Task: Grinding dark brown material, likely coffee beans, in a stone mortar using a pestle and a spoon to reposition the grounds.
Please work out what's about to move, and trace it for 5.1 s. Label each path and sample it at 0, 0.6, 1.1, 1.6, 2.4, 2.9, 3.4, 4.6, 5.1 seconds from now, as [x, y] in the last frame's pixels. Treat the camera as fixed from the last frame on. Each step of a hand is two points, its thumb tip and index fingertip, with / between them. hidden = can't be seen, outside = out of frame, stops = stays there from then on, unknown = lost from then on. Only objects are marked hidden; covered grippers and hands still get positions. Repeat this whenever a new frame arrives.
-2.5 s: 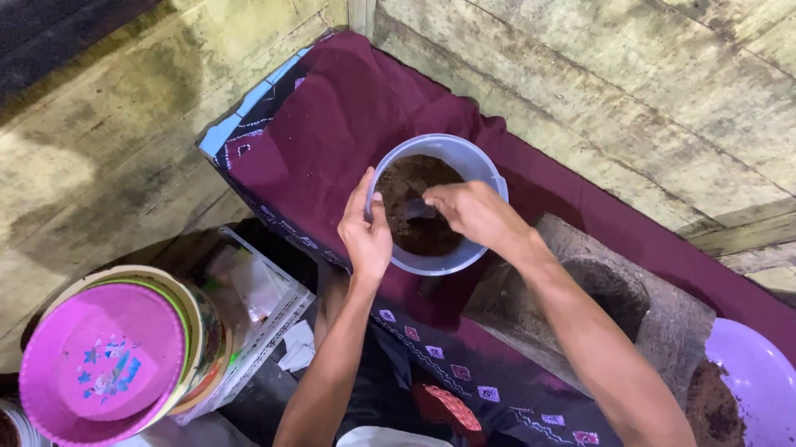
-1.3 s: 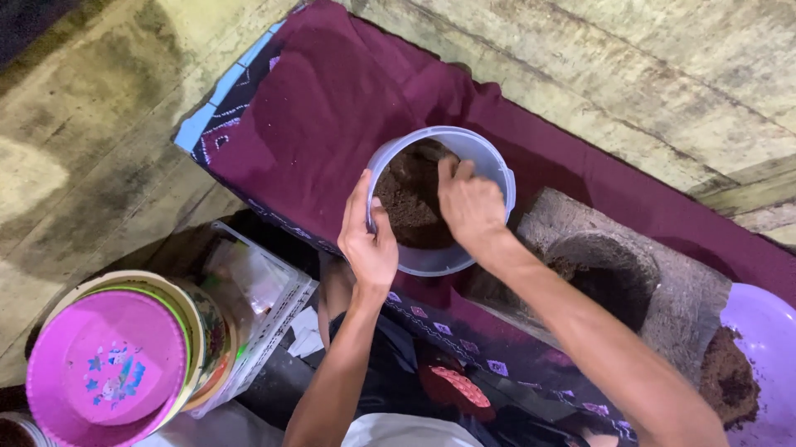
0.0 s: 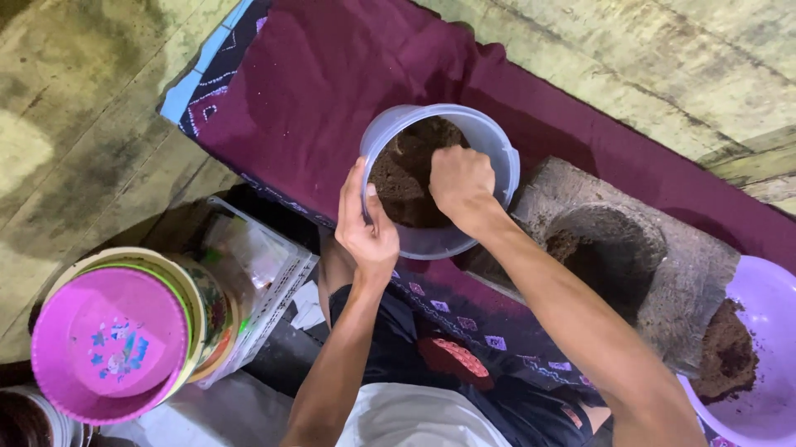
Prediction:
translucent blue plastic bucket: [438, 181] [440, 181] [439, 177] [440, 177] [439, 172] [432, 163] [439, 169] [439, 168] [438, 177]
metal spoon: hidden hidden [452, 132] hidden hidden hidden [433, 198] hidden [422, 143]
left hand: [368, 185]/[364, 159] [369, 180]/[367, 155] [375, 177]/[371, 152] [374, 174]/[370, 147] [376, 169]/[368, 144] [365, 166]/[356, 138] [373, 166]/[369, 139] stops
right hand: [458, 171]/[453, 181] [467, 170]/[466, 171] [471, 145]/[469, 137] [471, 175]/[473, 181] [466, 147]/[468, 148] [449, 182]/[453, 191] [447, 198]/[458, 204] [420, 211]/[430, 214] [436, 146]/[442, 157]

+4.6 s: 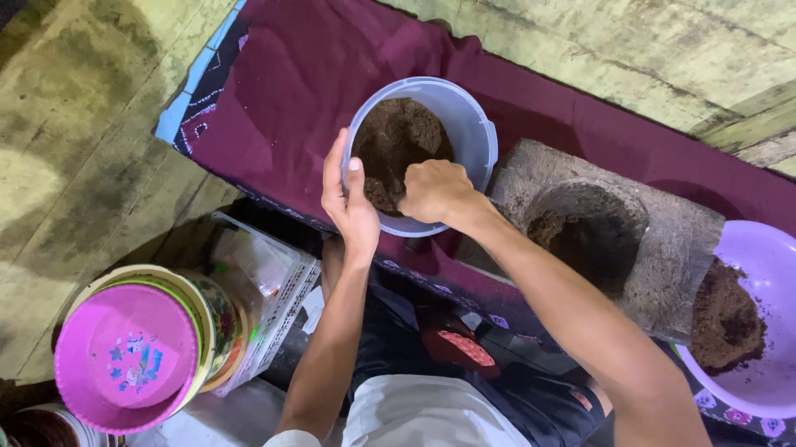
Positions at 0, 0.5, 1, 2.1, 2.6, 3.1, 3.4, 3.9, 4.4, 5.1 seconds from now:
metal spoon: hidden [405, 136] [416, 200] [396, 154] [416, 144] [401, 136] [410, 113] [430, 128] [418, 134] [402, 143]
left hand: [356, 159]/[346, 133] [356, 162]/[348, 136] [354, 162]/[346, 136] [354, 165]/[351, 140] [355, 162]/[349, 134] [355, 161]/[348, 135] [354, 163]/[347, 137] [355, 165]/[348, 139] [352, 165]/[345, 139] [338, 170]/[329, 145]
right hand: [408, 202]/[420, 205] [418, 137]/[426, 148] [429, 195]/[438, 200] [410, 153]/[413, 161] [425, 153]/[437, 162] [431, 139]/[416, 126] [431, 132]/[422, 117] [450, 140]/[448, 144] [413, 157]/[422, 157] [434, 149]/[422, 143]

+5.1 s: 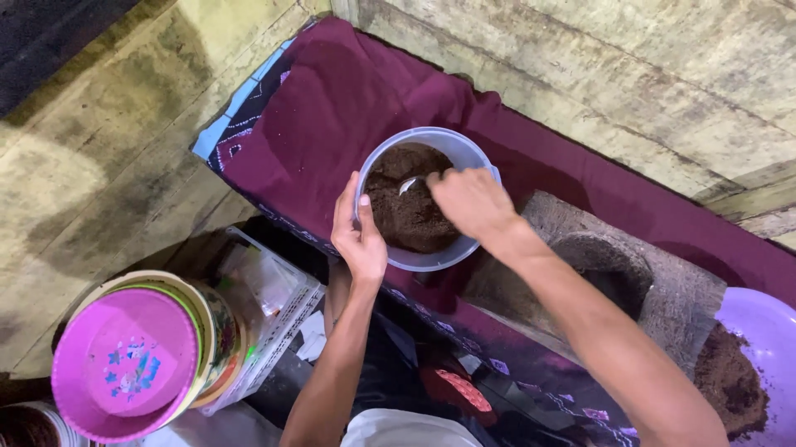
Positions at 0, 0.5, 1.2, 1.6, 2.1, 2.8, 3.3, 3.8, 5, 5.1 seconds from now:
translucent blue plastic bucket: [425, 199] [425, 196] [430, 193] [430, 196] [432, 194] [429, 187] [425, 183] [414, 174] [423, 169] [423, 169]
metal spoon: [423, 179] [423, 176] [408, 168] [412, 165] [413, 164] [425, 177] [419, 196] [413, 217] [640, 274] [656, 308]
left hand: [363, 198]/[358, 174] [362, 195]/[356, 172] [366, 192]/[361, 167] [368, 191]/[364, 167] [370, 189]/[367, 165] [368, 185]/[361, 158] [362, 182]/[355, 155] [354, 182]/[342, 154] [504, 261]/[515, 241] [544, 271]/[558, 247]
right hand: [453, 187]/[441, 180] [451, 177]/[448, 178] [435, 178]/[425, 166] [432, 172]/[430, 175] [430, 178]/[429, 171] [449, 201]/[454, 217] [454, 179]/[459, 179] [431, 217]/[437, 209] [673, 311]/[662, 301] [702, 347]/[682, 335]

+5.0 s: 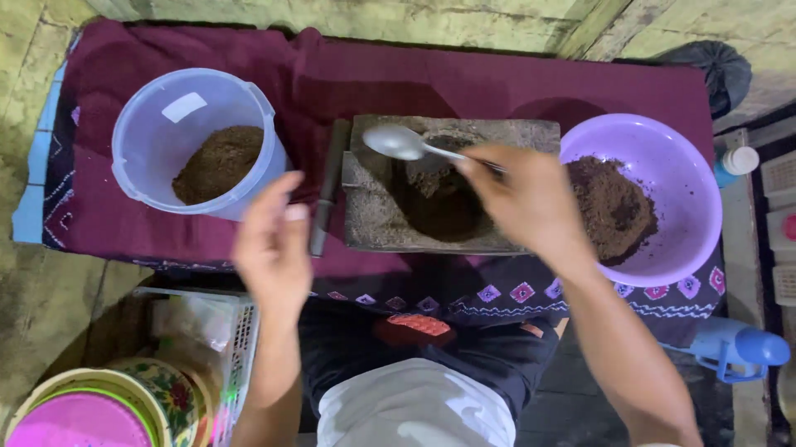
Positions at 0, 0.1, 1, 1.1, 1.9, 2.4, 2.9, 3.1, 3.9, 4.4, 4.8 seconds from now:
metal spoon: [433, 150] [473, 172] [475, 191] [468, 201] [471, 206] [471, 194] [471, 206] [477, 219] [476, 230] stops
left hand: [297, 204]/[297, 180] [352, 192]/[350, 163] [396, 183]/[384, 152] [396, 184]/[383, 152] [394, 180]/[384, 155] [396, 184]/[386, 160] [397, 180]/[390, 159] stops
right hand: [470, 170]/[464, 165] [517, 187]/[503, 184] [500, 206]/[507, 218] [492, 217]/[498, 226] [497, 219]/[503, 222] [499, 206]/[504, 204] [502, 219]/[501, 220] [506, 216]/[496, 220] [499, 231]/[487, 235] stops

